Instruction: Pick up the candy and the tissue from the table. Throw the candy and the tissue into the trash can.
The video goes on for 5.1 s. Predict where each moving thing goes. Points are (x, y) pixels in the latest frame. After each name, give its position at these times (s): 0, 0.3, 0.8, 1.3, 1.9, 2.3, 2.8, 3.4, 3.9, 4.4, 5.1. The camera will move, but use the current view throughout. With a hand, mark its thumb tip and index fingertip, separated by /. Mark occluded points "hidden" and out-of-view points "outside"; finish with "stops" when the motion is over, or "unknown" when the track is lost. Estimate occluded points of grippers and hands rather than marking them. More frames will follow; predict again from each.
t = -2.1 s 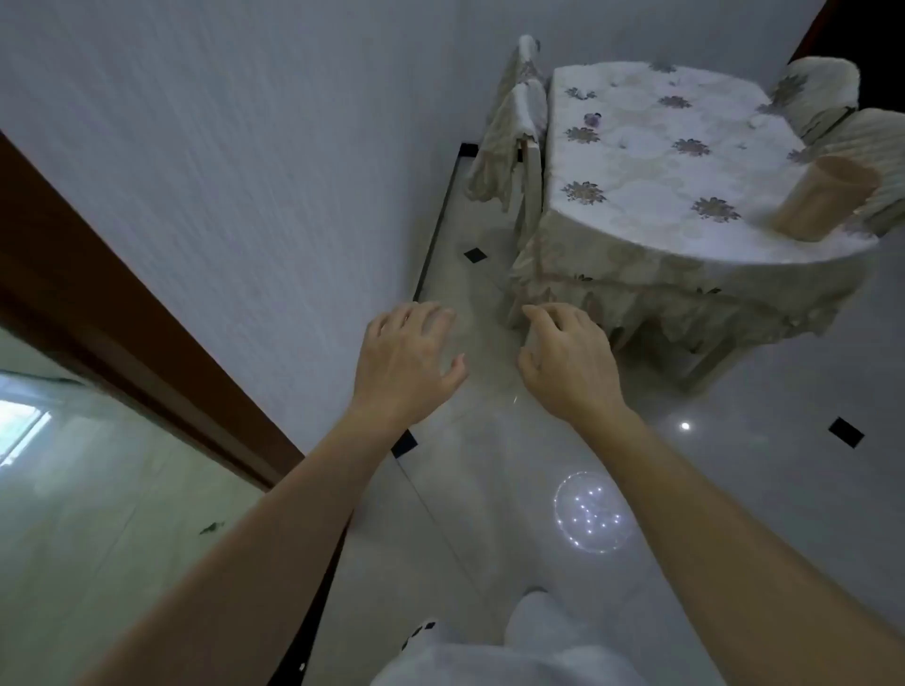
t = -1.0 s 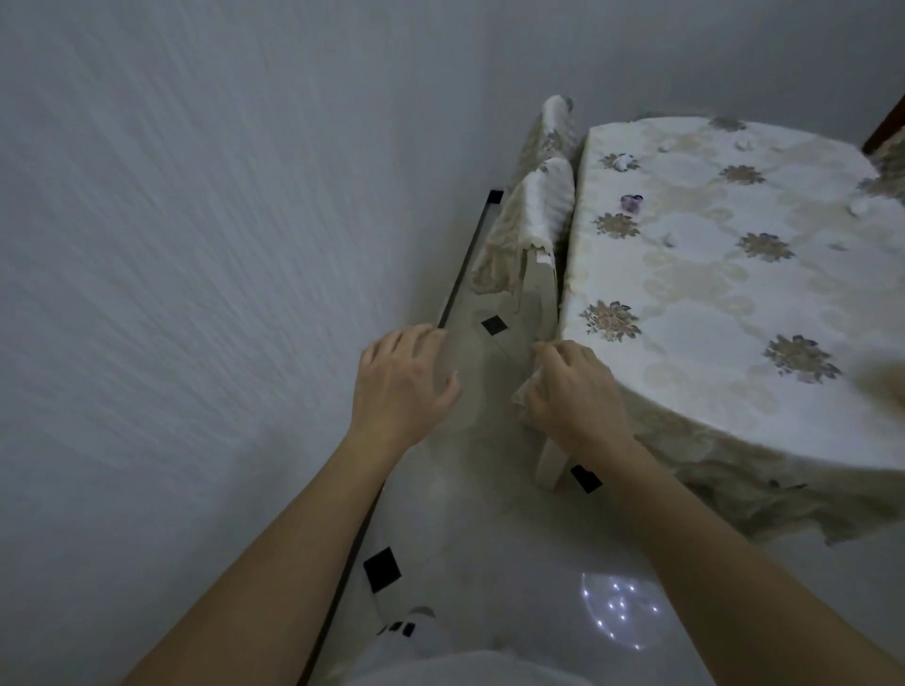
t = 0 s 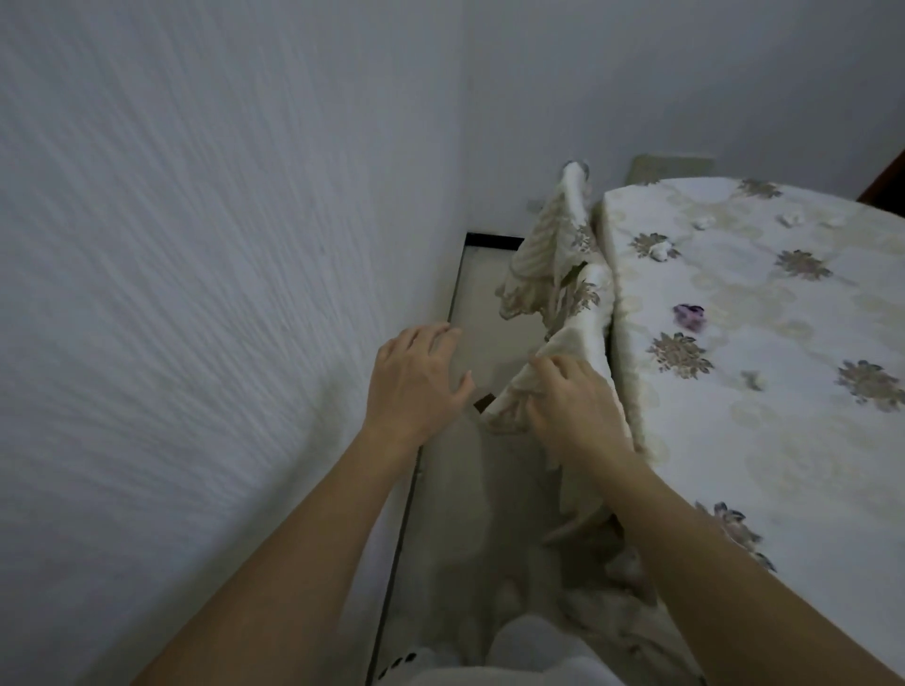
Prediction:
purple wrapped candy: (689, 317) (689, 317) (689, 317) (689, 317) (689, 317) (689, 317) (695, 324) (736, 294) (770, 267) (787, 338) (818, 563)
small crumpled white tissue: (754, 379) (754, 379) (754, 379) (754, 379) (754, 379) (754, 379) (764, 377) (776, 337) (798, 311) (771, 389) (756, 639)
left hand: (463, 374)/(450, 337) (464, 296)/(453, 272) (507, 197)/(500, 185) (647, 219)/(659, 210) (692, 280)/(706, 284) (689, 305)/(712, 301) (688, 323)/(702, 321) (729, 295)/(731, 295) (761, 269)/(748, 266) (772, 337)/(750, 328) (798, 549)/(761, 525)
right hand: (539, 402)/(535, 371) (521, 328)/(519, 299) (546, 226)/(549, 212) (674, 267)/(691, 258) (726, 346)/(755, 352) (748, 358)/(770, 370) (760, 364)/(771, 378) (772, 325)/(777, 329) (791, 298)/(795, 302) (762, 369)/(770, 377) (766, 613)/(753, 614)

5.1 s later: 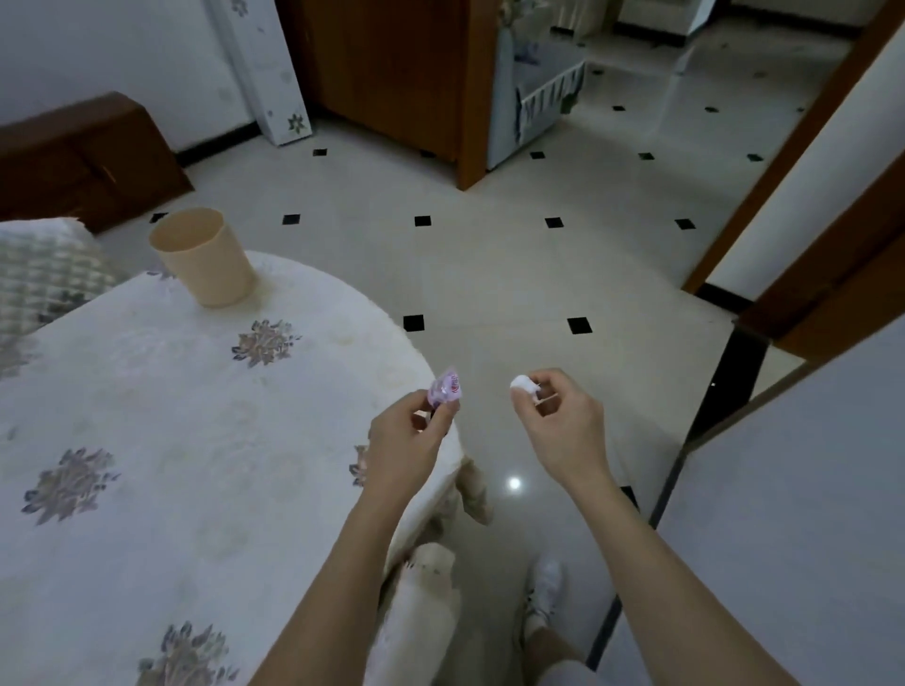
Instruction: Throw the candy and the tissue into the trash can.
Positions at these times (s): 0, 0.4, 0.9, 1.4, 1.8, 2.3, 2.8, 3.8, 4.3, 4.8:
purple wrapped candy: (444, 388) (510, 276) (509, 221) (444, 143) (392, 129) (326, 93) (268, 99) (102, 119) (110, 158) (175, 187)
small crumpled white tissue: (525, 385) (574, 274) (564, 224) (483, 141) (427, 134) (354, 90) (291, 93) (118, 119) (83, 152) (145, 184)
left hand: (453, 398)/(443, 429) (521, 278)/(512, 309) (523, 218)/(512, 248) (453, 139)/(448, 167) (400, 123)/(398, 147) (333, 88)/(334, 105) (275, 92)/(285, 106) (105, 100)/(125, 125) (114, 145)/(135, 149) (177, 173)/(182, 178)
right hand: (518, 386)/(521, 392) (575, 269)/(578, 275) (565, 218)/(568, 221) (483, 134)/(486, 137) (426, 126)/(429, 128) (353, 79)/(357, 85) (290, 83)/(295, 87) (117, 111)/(123, 112) (90, 142)/(90, 142) (144, 166)/(145, 177)

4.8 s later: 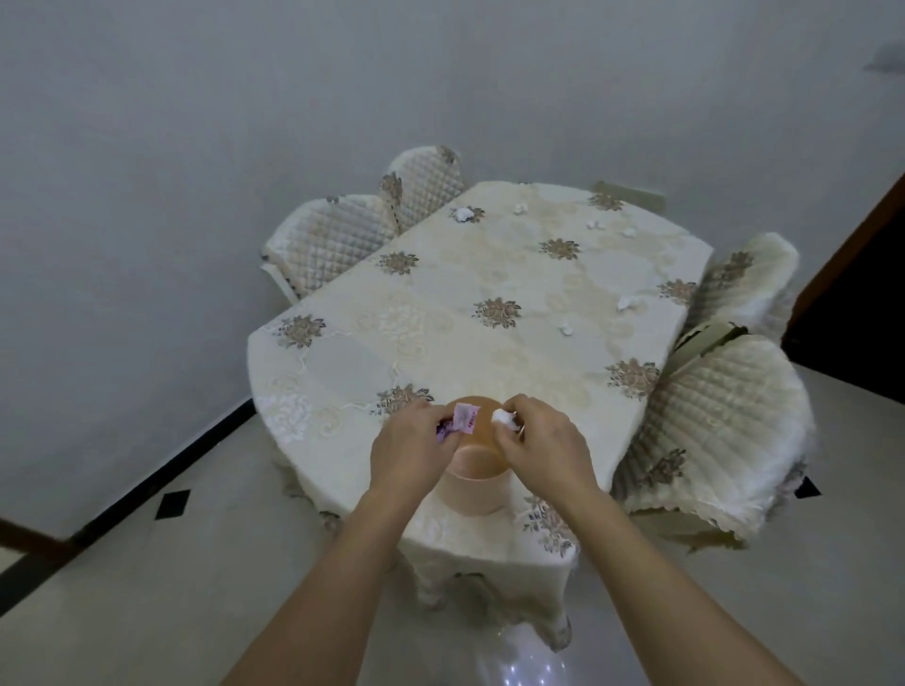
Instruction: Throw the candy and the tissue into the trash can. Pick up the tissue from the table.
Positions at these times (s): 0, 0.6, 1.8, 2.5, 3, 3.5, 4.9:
left hand: (459, 426)/(456, 429) (469, 439)/(460, 395) (693, 449)/(689, 407) outside outside outside (804, 227)/(778, 217)
right hand: (501, 420)/(504, 422) (503, 433)/(505, 404) (768, 498)/(798, 463) outside outside outside (824, 221)/(808, 214)

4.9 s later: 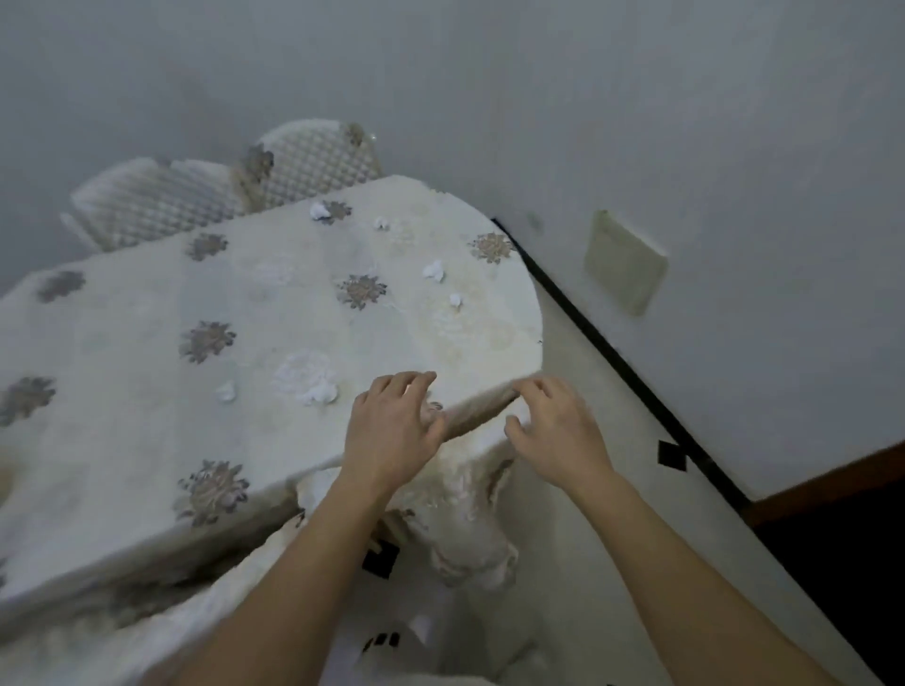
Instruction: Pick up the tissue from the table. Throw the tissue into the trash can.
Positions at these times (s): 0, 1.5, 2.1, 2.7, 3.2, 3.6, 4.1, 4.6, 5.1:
tiny crumpled white tissue: (226, 392) (226, 392) (228, 402) (202, 366) (167, 339) (75, 403) outside outside outside
crumpled white tissue: (322, 393) (322, 393) (317, 405) (295, 353) (253, 307) (174, 354) (4, 547) outside outside
left hand: (439, 415)/(429, 378) (223, 407)/(210, 382) (223, 409)/(218, 403) (207, 362)/(209, 362) (174, 336)/(174, 335) (81, 399)/(84, 398) outside outside outside
right hand: (513, 418)/(515, 393) (301, 388)/(320, 377) (314, 407)/(321, 400) (287, 355)/(299, 355) (245, 312)/(255, 313) (167, 362)/(179, 357) outside/(12, 549) outside outside

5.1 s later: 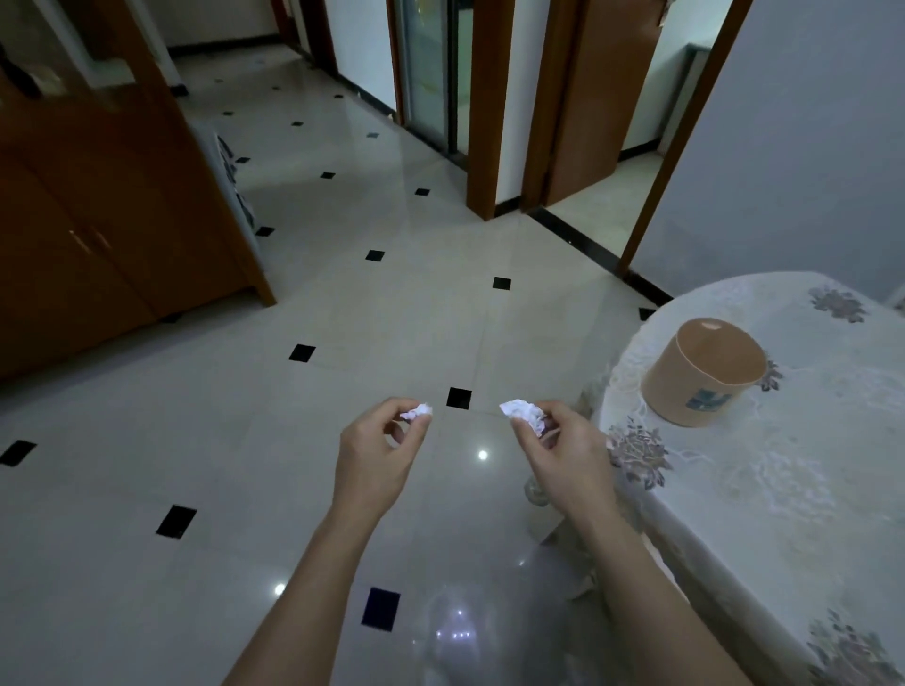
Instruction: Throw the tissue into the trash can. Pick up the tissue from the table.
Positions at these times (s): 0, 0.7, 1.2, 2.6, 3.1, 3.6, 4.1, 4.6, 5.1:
tiny crumpled white tissue: (416, 412) (435, 247) (506, 175) (739, 271) (736, 318) hidden hidden hidden hidden
crumpled white tissue: (523, 413) (503, 257) (558, 194) (750, 310) (743, 326) hidden hidden hidden hidden
left hand: (426, 414)/(425, 421) (441, 249)/(441, 255) (510, 179)/(511, 180) (734, 272)/(735, 276) (726, 315)/(757, 318) (746, 284)/(784, 291) (792, 203)/(823, 204) (704, 155)/(715, 156) (700, 138)/(711, 129)
right hand: (519, 420)/(529, 422) (500, 260)/(504, 269) (553, 196)/(556, 202) (740, 309)/(747, 322) (734, 328)/(763, 346) (736, 314)/(773, 329) (799, 240)/(849, 241) (733, 189)/(766, 182) (726, 158)/(747, 152)

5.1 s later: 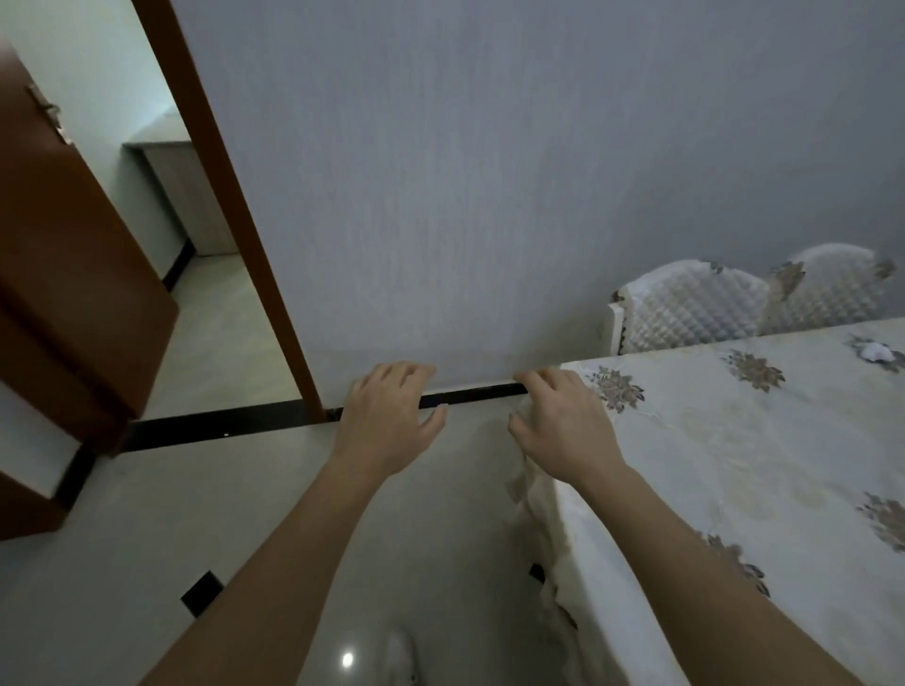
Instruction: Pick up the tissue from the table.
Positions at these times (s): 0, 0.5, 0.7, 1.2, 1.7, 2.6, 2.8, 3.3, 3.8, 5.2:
left hand: (442, 406)/(429, 372) (404, 295)/(399, 275) (420, 272)/(417, 261) (516, 217)/(514, 210) (593, 213)/(597, 203) (704, 198)/(711, 196) (731, 199)/(739, 197) (834, 204)/(844, 205) outside outside
right hand: (516, 416)/(521, 384) (464, 320)/(472, 301) (474, 304)/(481, 287) (549, 235)/(558, 225) (621, 236)/(632, 230) (711, 222)/(722, 221) (732, 225)/(744, 224) (824, 234)/(842, 235) outside (866, 348)/(876, 357)

